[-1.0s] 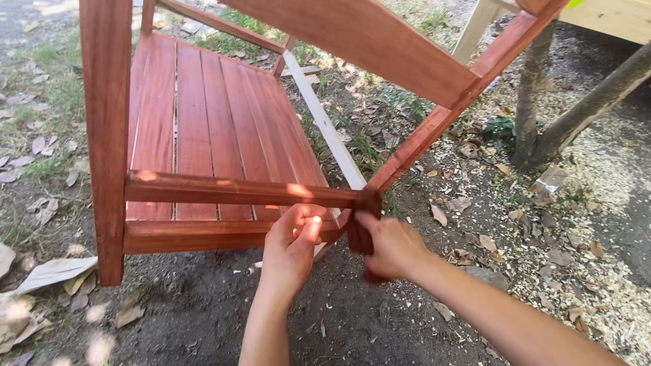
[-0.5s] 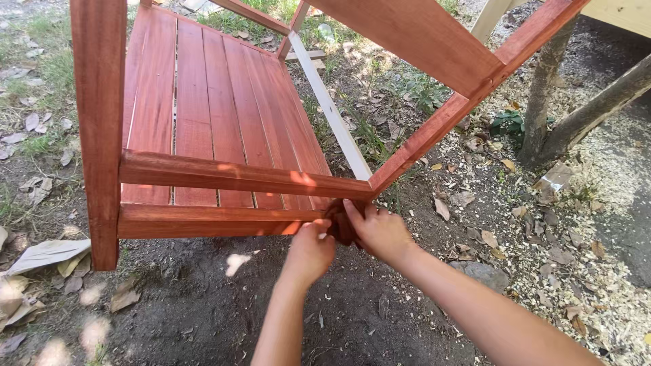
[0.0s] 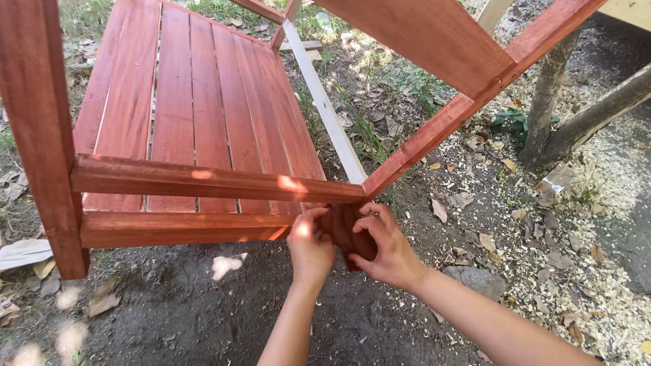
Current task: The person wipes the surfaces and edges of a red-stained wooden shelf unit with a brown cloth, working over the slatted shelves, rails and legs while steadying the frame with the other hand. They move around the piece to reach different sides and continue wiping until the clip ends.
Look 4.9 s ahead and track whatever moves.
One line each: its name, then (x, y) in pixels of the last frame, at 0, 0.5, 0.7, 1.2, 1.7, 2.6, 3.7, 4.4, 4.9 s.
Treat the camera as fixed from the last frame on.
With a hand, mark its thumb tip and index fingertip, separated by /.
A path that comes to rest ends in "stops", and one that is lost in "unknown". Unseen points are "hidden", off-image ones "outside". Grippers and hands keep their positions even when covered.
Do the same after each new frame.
brown cloth: (349, 233) (346, 231) (353, 229) (373, 254) (428, 206) (443, 154) (486, 106) (486, 123) (499, 95)
left hand: (323, 229)/(322, 203) (356, 225)/(334, 205) (360, 217)/(341, 197) (373, 264)/(380, 235) (427, 200)/(411, 175) (392, 153)/(380, 122) (413, 137)/(406, 121) (417, 133)/(413, 115) (361, 151)/(372, 128)
right hand: (350, 254)/(357, 225) (350, 231)/(365, 227) (355, 239)/(361, 231) (376, 285)/(377, 271) (433, 211)/(432, 170) (440, 130)/(479, 109) (462, 107)/(512, 81) (468, 107)/(516, 97) (476, 79)/(535, 74)

